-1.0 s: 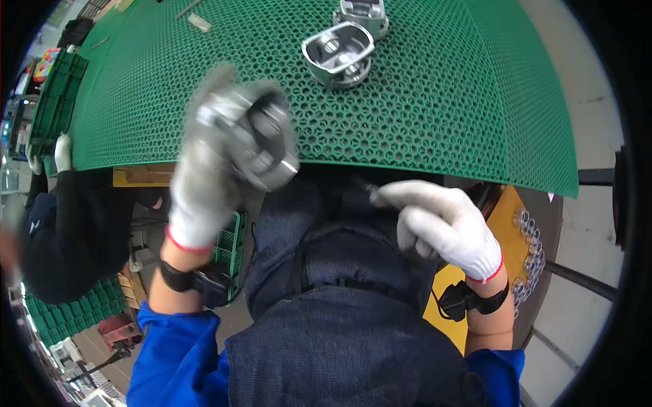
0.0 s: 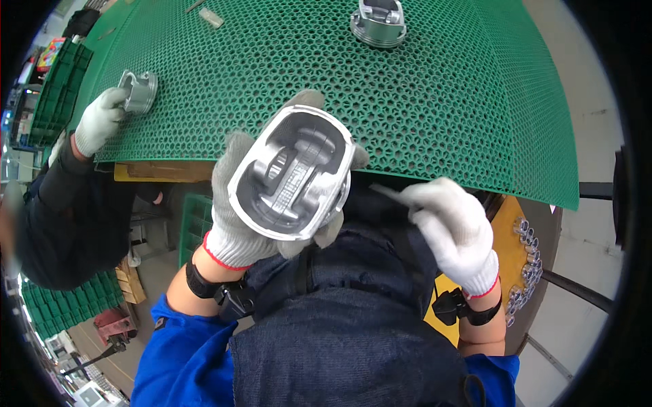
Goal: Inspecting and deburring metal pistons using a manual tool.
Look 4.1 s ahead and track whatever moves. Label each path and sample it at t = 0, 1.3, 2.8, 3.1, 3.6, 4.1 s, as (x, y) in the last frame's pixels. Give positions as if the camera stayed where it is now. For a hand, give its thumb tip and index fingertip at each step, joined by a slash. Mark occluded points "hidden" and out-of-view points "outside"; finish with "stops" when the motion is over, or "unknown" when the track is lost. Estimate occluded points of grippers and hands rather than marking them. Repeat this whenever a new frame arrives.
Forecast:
silver metal piston: (291, 173) (176, 70) (154, 77) stops
silver metal piston: (379, 21) (379, 21) (292, 130) (308, 183) (318, 190) (256, 142)
thin metal deburring tool: (392, 194) (434, 152) (426, 196) (383, 201) (388, 180) (422, 25)
left hand: (228, 117)/(321, 93) (148, 64)/(166, 54) (136, 153)/(254, 68) (287, 172)/(312, 114) (321, 209)/(313, 114) (208, 123)/(258, 105)
right hand: (415, 214)/(407, 193) (443, 179)/(439, 156) (433, 223)/(427, 191) (419, 219)/(405, 202) (427, 203)/(413, 180) (445, 77)/(434, 29)

